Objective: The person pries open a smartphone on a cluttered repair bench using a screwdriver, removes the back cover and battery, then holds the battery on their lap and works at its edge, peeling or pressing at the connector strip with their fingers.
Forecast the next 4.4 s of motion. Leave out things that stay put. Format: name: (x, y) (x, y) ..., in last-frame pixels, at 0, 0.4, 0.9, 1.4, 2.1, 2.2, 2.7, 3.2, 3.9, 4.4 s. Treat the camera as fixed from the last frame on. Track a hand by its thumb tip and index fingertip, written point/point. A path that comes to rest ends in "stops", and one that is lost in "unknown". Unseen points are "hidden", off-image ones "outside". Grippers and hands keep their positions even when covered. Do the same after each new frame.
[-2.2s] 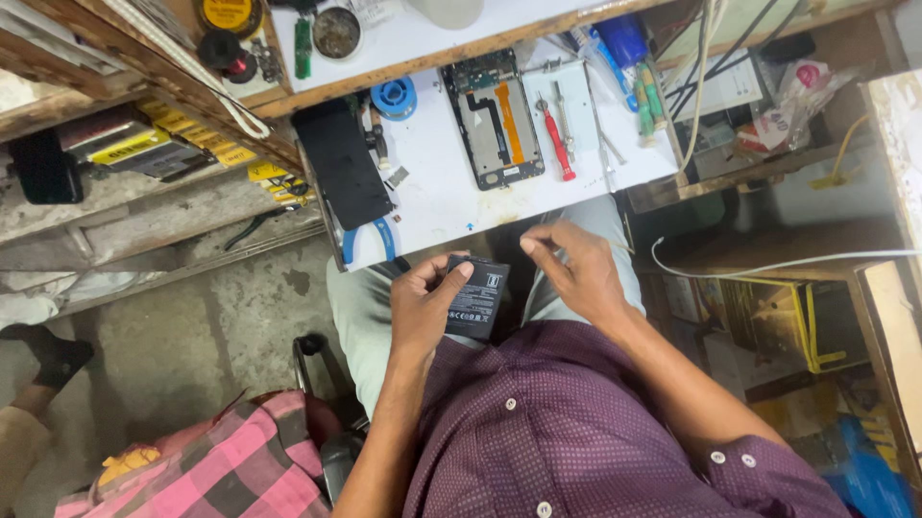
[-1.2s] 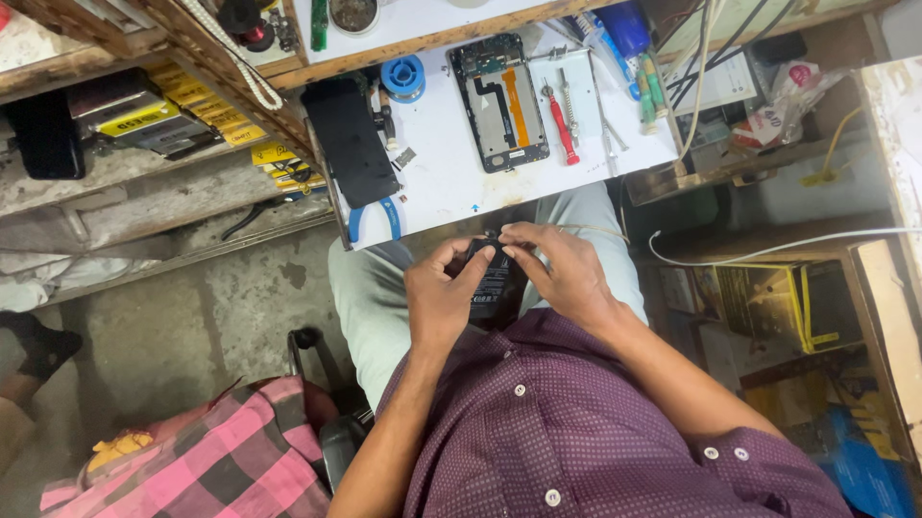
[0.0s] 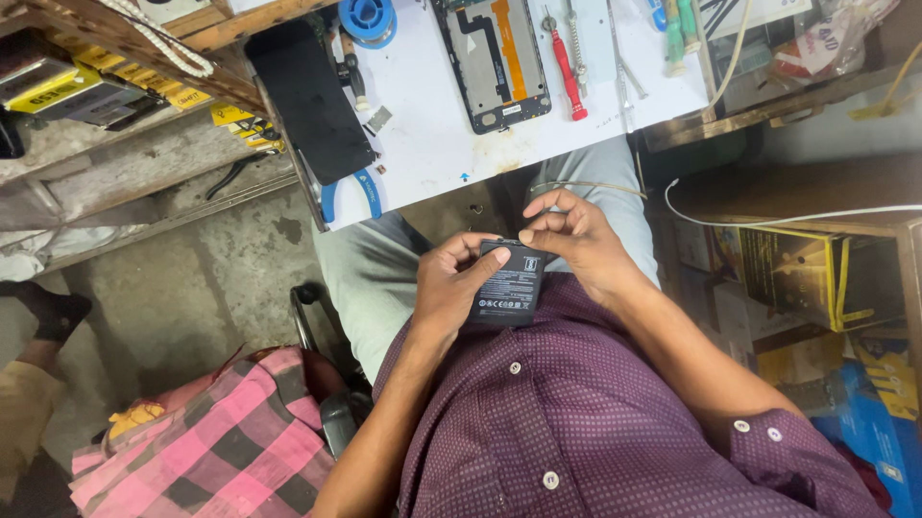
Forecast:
left hand: (504, 254)/(504, 244) (508, 246)/(505, 238) (499, 247)/(500, 250) (502, 249)/(504, 260) (495, 247)/(497, 262) (494, 247)/(497, 261) (497, 244)/(497, 254) (501, 250)/(499, 246) (496, 256)/(481, 261) (495, 260)/(484, 258)
right hand: (527, 238)/(530, 214) (538, 231)/(530, 223) (533, 244)/(522, 241) (533, 246)/(525, 245) (524, 250)/(515, 249) (524, 255)/(514, 247) (521, 255)/(516, 246) (519, 259)/(516, 249) (516, 265)/(511, 254) (515, 266)/(509, 254)

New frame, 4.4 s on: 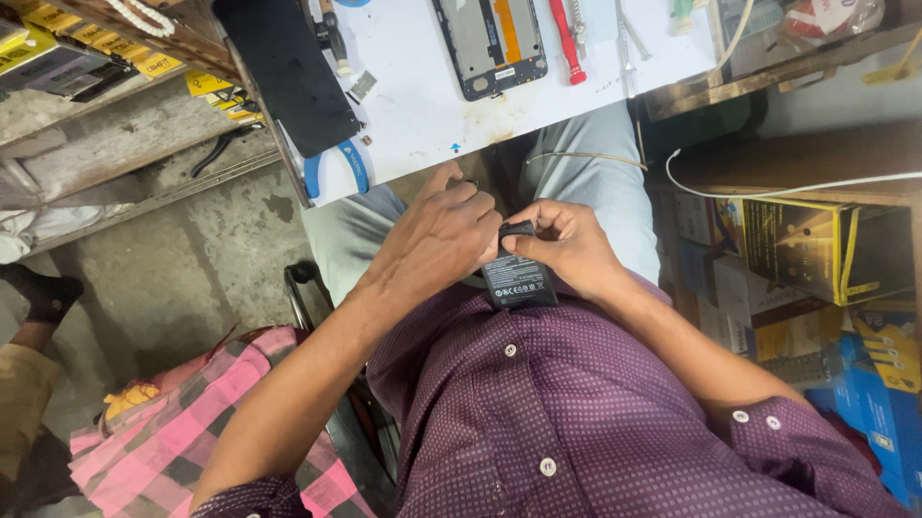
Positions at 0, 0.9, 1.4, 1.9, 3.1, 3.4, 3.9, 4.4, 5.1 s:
black phone battery: (516, 268) (513, 267) (502, 217) (507, 187) (506, 201) (503, 190) (486, 196) (482, 203) (478, 201)
left hand: (489, 236)/(477, 235) (490, 232)/(474, 237) (468, 163)/(464, 164) (463, 161)/(459, 153) (456, 162)/(453, 158) (453, 149)/(456, 140) (476, 173)/(477, 154) (476, 179)/(473, 158) (476, 193)/(474, 172)
right hand: (510, 243)/(504, 230) (502, 246)/(503, 234) (499, 194)/(496, 176) (514, 153)/(507, 140) (506, 162)/(498, 153) (513, 148)/(505, 135) (504, 152)/(497, 144) (501, 157)/(491, 154) (507, 170)/(497, 167)

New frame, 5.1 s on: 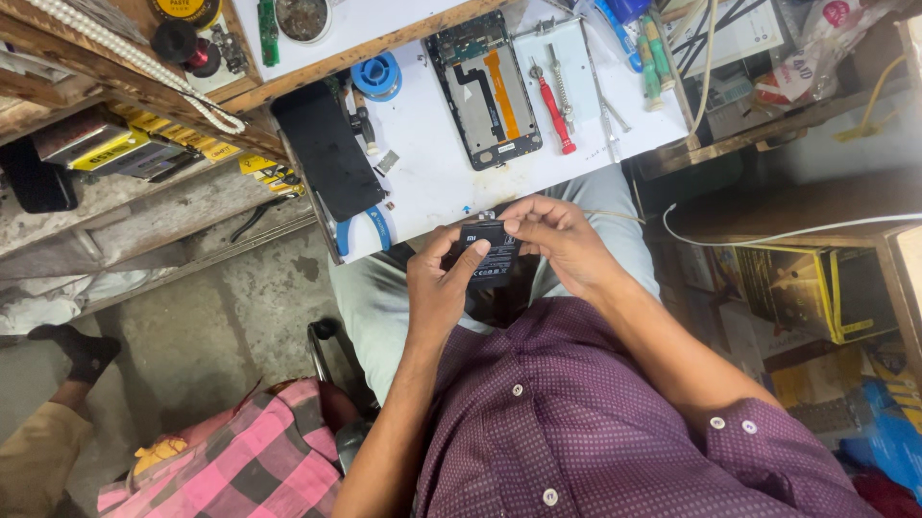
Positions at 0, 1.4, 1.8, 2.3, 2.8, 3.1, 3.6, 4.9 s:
black phone battery: (487, 252) (481, 257) (485, 256) (487, 243) (479, 211) stops
left hand: (485, 244)/(482, 226) (492, 255)/(490, 239) (492, 260)/(494, 245) (478, 262)/(495, 249) (481, 246)/(481, 251) (488, 251)/(490, 252) (489, 254)/(488, 253) (461, 235)/(462, 226)
right hand: (512, 224)/(503, 222) (510, 251)/(509, 246) (518, 259)/(507, 251) (518, 264)/(520, 261) (542, 231)/(530, 206) (536, 233)/(529, 209) (527, 243)/(523, 218) (512, 230)/(504, 204)

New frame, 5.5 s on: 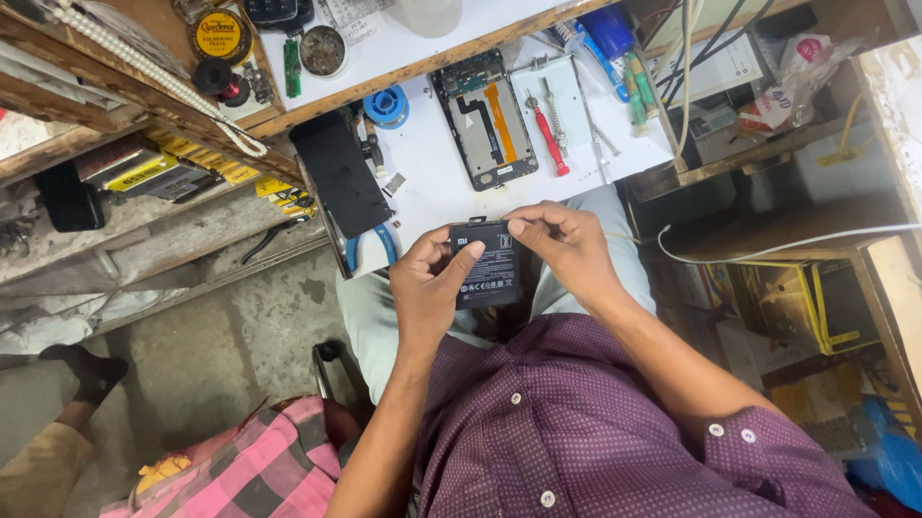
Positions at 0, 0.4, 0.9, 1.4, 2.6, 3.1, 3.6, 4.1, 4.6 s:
black phone battery: (484, 265) (489, 273) (501, 293) (498, 297) (498, 320) stops
left hand: (476, 248)/(467, 227) (486, 256)/(482, 233) (496, 272)/(495, 251) (494, 276)/(493, 262) (495, 306)/(496, 300) (496, 302)/(498, 296) (497, 302)/(498, 295) (501, 303)/(501, 301) (502, 302)/(503, 301)
right hand: (515, 226)/(507, 221) (509, 238)/(506, 227) (516, 251)/(510, 254) (515, 262)/(510, 244) (515, 294)/(513, 271) (516, 287)/(510, 266) (514, 289)/(512, 274) (516, 287)/(511, 252) (519, 285)/(516, 254)

